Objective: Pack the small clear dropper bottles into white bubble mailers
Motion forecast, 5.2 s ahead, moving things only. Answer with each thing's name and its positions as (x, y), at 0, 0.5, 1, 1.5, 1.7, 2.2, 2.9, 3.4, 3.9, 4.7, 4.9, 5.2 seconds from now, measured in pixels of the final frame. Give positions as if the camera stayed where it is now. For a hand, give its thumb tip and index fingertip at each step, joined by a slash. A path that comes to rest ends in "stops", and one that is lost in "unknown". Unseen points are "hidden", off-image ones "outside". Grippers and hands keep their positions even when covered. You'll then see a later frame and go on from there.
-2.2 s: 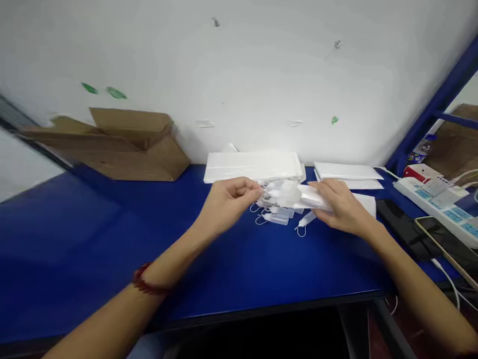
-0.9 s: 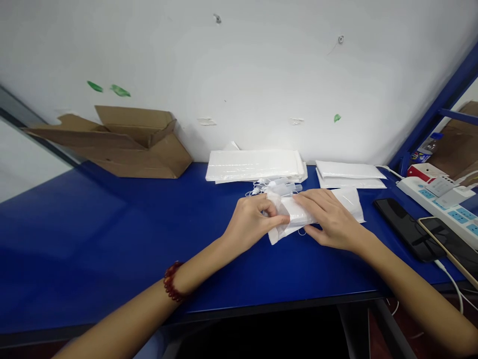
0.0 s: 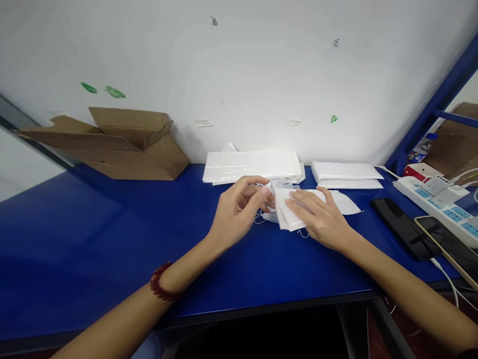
white bubble mailer: (317, 205) (335, 199) (357, 161) (348, 161) stops
white bubble mailer: (251, 165) (251, 165) (251, 165) (251, 165) (251, 165) (251, 165) (251, 165) (254, 160) (283, 86) (329, 219) (327, 213) (319, 211)
left hand: (267, 188)/(271, 184) (287, 199)/(294, 201) (332, 157)/(326, 157) unknown
right hand: (307, 213)/(287, 202) (311, 203)/(299, 195) (319, 196)/(307, 187) (314, 198)/(304, 197) (312, 200)/(304, 199) (300, 210)/(296, 212) (304, 207)/(298, 209) (304, 205)/(299, 209) (316, 190)/(314, 174) (317, 196)/(310, 197) (310, 201)/(307, 187) (304, 237)/(294, 187)

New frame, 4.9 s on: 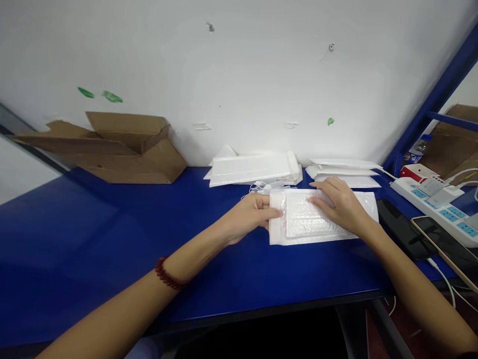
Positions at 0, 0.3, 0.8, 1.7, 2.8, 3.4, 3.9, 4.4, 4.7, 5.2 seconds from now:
white bubble mailer: (323, 216) (313, 215) (316, 201) (332, 195) (325, 207) (334, 191) (334, 193) (336, 193) (324, 202) (317, 210)
small clear dropper bottle: hidden hidden hidden hidden hidden (275, 201) (274, 200) (271, 183) (279, 200) hidden
left hand: (286, 216)/(290, 214) (289, 219)/(292, 213) (289, 196)/(290, 223) (295, 234)/(294, 240) (286, 210)/(288, 216) (266, 205)/(261, 211) (265, 205)/(260, 212) (255, 187)/(253, 191) (273, 199)/(271, 200) (284, 212)/(287, 215)
right hand: (308, 203)/(305, 190) (302, 239)/(292, 190) (322, 212)/(306, 188) (319, 201)/(316, 183) (313, 213)/(301, 196) (324, 198)/(317, 177) (322, 200)/(314, 179) (322, 199)/(316, 181) (315, 208)/(308, 191) (307, 216)/(296, 200)

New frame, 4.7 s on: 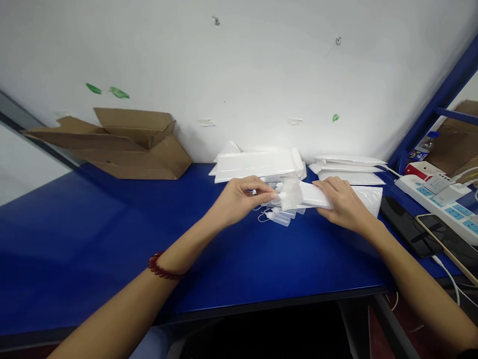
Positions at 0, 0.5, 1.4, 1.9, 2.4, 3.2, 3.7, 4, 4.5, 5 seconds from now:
white bubble mailer: (331, 197) (325, 205) (341, 188) (341, 190) (331, 196) (326, 210) (319, 204) (317, 206) (335, 209) (337, 211)
small clear dropper bottle: (279, 201) (279, 201) (279, 201) (280, 190) (286, 192) hidden hidden hidden hidden hidden
left hand: (279, 195)/(276, 195) (289, 208)/(292, 211) (268, 202)/(271, 196) (270, 191)/(274, 192) (275, 192)/(281, 190) (283, 214)/(287, 223) (286, 197)/(281, 206) (287, 198)/(276, 219) (300, 230)/(300, 211) (292, 214)/(296, 214)
right hand: (320, 204)/(312, 187) (311, 212)/(301, 196) (327, 195)/(322, 176) (327, 196)/(320, 178) (321, 203)/(313, 185) (303, 218)/(293, 200) (306, 212)/(302, 189) (303, 212)/(291, 194) (308, 209)/(299, 212) (306, 212)/(300, 207)

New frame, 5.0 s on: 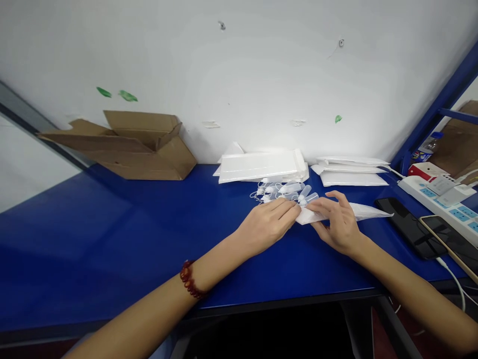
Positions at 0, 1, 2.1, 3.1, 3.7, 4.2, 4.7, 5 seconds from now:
white bubble mailer: (342, 211) (352, 153) (344, 152) stops
white bubble mailer: (259, 165) (259, 165) (262, 165) (311, 188) (308, 205) (328, 212) (325, 209) (330, 212)
left hand: (296, 215)/(300, 215) (317, 149)/(314, 158) (255, 180)/(263, 168) (270, 180)/(270, 171) (306, 223)/(296, 236) (288, 204)/(285, 211) (299, 213)/(298, 212) (303, 219)/(292, 226)
right hand: (310, 212)/(305, 208) (319, 205)/(313, 191) (305, 215)/(300, 210) (341, 187)/(318, 177) (323, 186)/(317, 181) (321, 194)/(314, 187) (302, 235)/(294, 194) (313, 224)/(301, 200)

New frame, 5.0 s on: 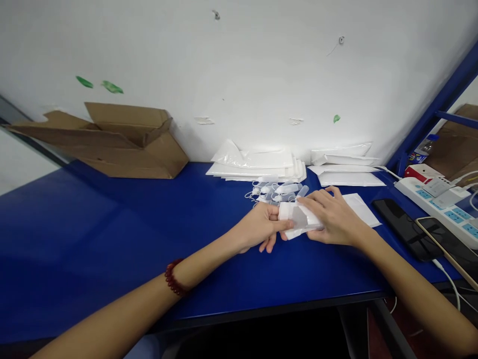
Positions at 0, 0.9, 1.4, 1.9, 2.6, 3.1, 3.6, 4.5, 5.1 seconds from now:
white bubble mailer: (327, 214) (345, 210) (337, 221) (337, 216) (342, 215) (337, 219) (337, 222) (343, 222) (341, 224)
small clear dropper bottle: hidden (284, 233) (297, 221) hidden hidden hidden hidden hidden hidden
small clear dropper bottle: hidden hidden hidden hidden (288, 201) (295, 212) hidden hidden hidden
small clear dropper bottle: hidden hidden hidden hidden hidden hidden hidden (272, 188) (264, 176)
left hand: (299, 221)/(287, 228) (273, 234)/(279, 232) (294, 224)/(307, 214) (275, 199)/(276, 194) (272, 191)/(272, 192) (287, 211)/(290, 213) (297, 227)/(302, 234) (262, 193)/(268, 193) (250, 181)/(248, 191)
right hand: (309, 226)/(297, 201) (321, 218)/(312, 193) (305, 236)/(293, 216) (308, 223)/(299, 198) (311, 224)/(302, 198) (306, 233)/(295, 205) (302, 237)/(289, 212) (310, 242)/(298, 195) (323, 241)/(305, 204)

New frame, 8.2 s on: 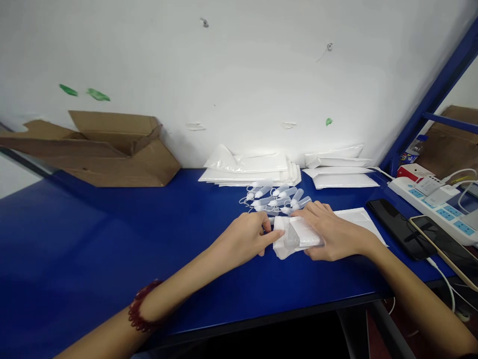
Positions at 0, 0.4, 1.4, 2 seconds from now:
white bubble mailer: (329, 232) (328, 239) (333, 231) (340, 218)
left hand: (285, 232)/(270, 240) (284, 239)/(271, 249) (281, 246)/(297, 258) (290, 222)/(292, 232)
right hand: (305, 254)/(291, 221) (304, 242)/(302, 239) (304, 260)/(296, 258) (307, 222)/(300, 219)

